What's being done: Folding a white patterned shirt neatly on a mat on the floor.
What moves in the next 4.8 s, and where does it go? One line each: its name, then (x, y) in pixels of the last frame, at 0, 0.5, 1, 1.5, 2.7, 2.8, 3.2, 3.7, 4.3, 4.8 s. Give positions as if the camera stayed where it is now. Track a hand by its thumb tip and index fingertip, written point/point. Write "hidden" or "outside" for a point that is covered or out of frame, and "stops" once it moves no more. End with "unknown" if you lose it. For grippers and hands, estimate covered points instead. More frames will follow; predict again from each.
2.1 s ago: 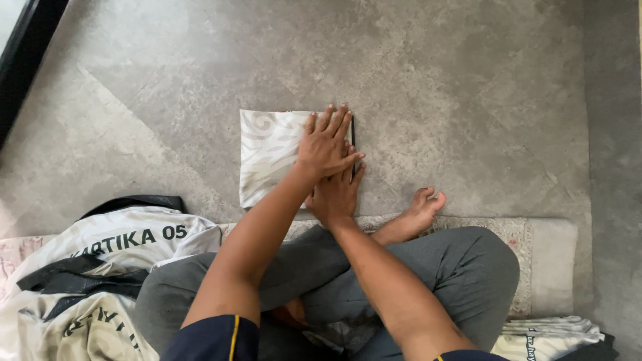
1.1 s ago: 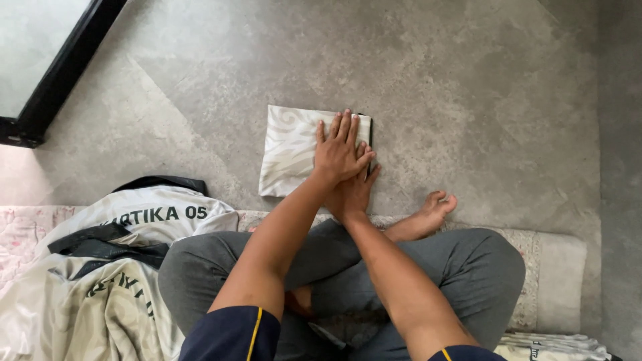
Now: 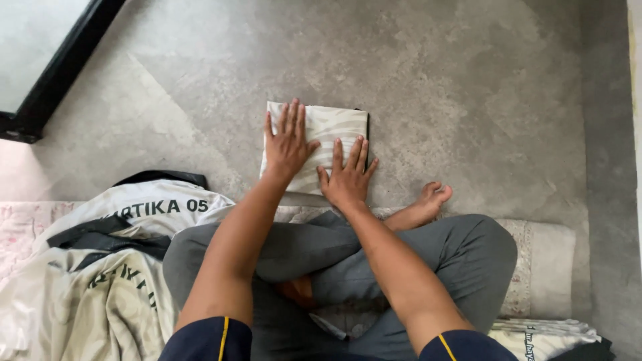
white patterned polo shirt with black collar: (315, 148) (317, 147) (315, 148) (317, 148) (319, 143) (321, 142) (321, 141) (316, 138) stops
left hand: (318, 143)/(303, 108) (323, 200)/(340, 172) (330, 207)/(341, 171) (337, 205)/(340, 173) (333, 179)/(334, 174) (324, 179)/(334, 176) (322, 180)/(336, 166) (313, 170)/(319, 169) (302, 156)/(307, 157) (299, 148)/(305, 146)
right hand: (319, 169)/(339, 140) (359, 167)/(377, 144) (355, 178)/(377, 165) (350, 177)/(376, 166) (349, 168)/(360, 139) (368, 165)/(357, 142) (378, 177)/(360, 154) (382, 172)/(372, 149) (378, 175)/(372, 149) (374, 155)/(375, 145)

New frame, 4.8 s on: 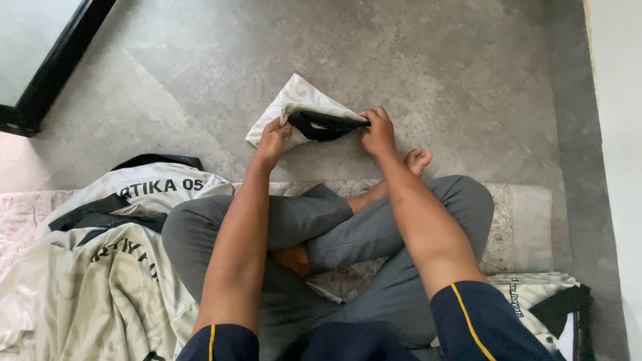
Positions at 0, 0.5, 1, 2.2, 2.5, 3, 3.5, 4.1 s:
white patterned polo shirt with black collar: (305, 114) (310, 115) (331, 143) (326, 129) (327, 127) (326, 123) stops
left hand: (289, 127)/(295, 125) (273, 111)/(271, 108) (284, 116)/(285, 120) (290, 111)/(284, 107) (287, 102)/(283, 102) (286, 97)/(280, 92) (286, 101)/(282, 92) (328, 117)/(303, 96)
right hand: (360, 128)/(360, 118) (355, 109)/(358, 106) (370, 104)/(378, 109) (366, 101)/(367, 94) (363, 103)/(362, 94) (358, 103)/(359, 92) (360, 102)/(363, 94) (327, 119)/(348, 91)

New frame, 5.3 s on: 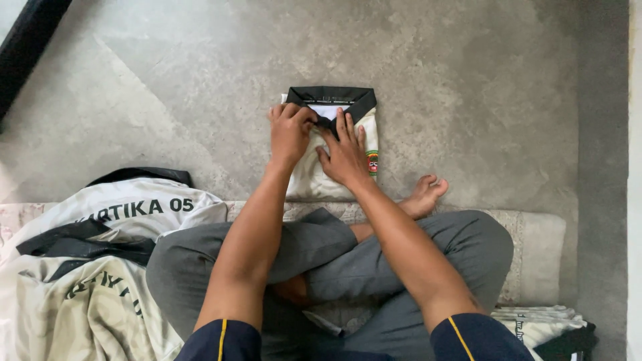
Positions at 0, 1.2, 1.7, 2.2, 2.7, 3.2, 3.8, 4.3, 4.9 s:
left hand: (310, 125)/(312, 121) (314, 134)/(315, 116) (313, 123)/(310, 118) (315, 127)/(309, 108) (317, 130)/(313, 116) (319, 137)/(314, 115) (294, 125)/(292, 113) (296, 135)/(283, 138) (287, 124)/(284, 132)
right hand: (318, 150)/(320, 129) (319, 149)/(323, 126) (319, 149)/(322, 123) (318, 149)/(323, 125) (319, 150)/(323, 124) (321, 151)/(324, 129) (345, 125)/(347, 110) (366, 131)/(375, 129) (371, 123)/(372, 126)

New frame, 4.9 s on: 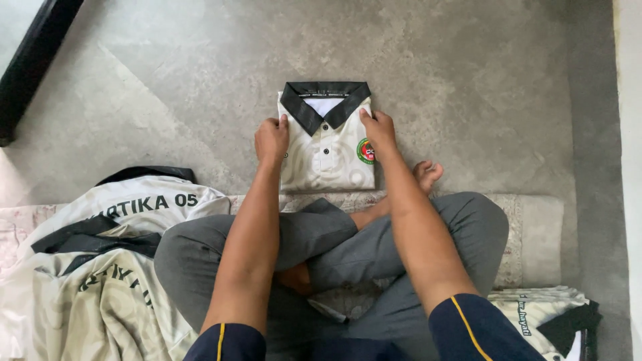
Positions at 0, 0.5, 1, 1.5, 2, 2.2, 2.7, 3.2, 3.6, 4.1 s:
white patterned polo shirt with black collar: (326, 137) (325, 132) (414, 142) (540, 198) (563, 197) (558, 189) (565, 222) (578, 240) (576, 228) (580, 225)
left hand: (282, 117)/(280, 126) (277, 107)/(286, 108) (364, 102)/(366, 97) (522, 155)/(522, 133) (510, 124)/(519, 106) (497, 113)/(501, 102) (505, 179)/(492, 150) (491, 231)/(479, 194) (464, 261)/(455, 209) (464, 261)/(458, 207)
right hand: (364, 113)/(366, 117) (359, 110)/(358, 109) (479, 121)/(471, 111) (608, 201)/(593, 194) outside outside outside (640, 275)/outside (614, 272)/outside (618, 280)/outside

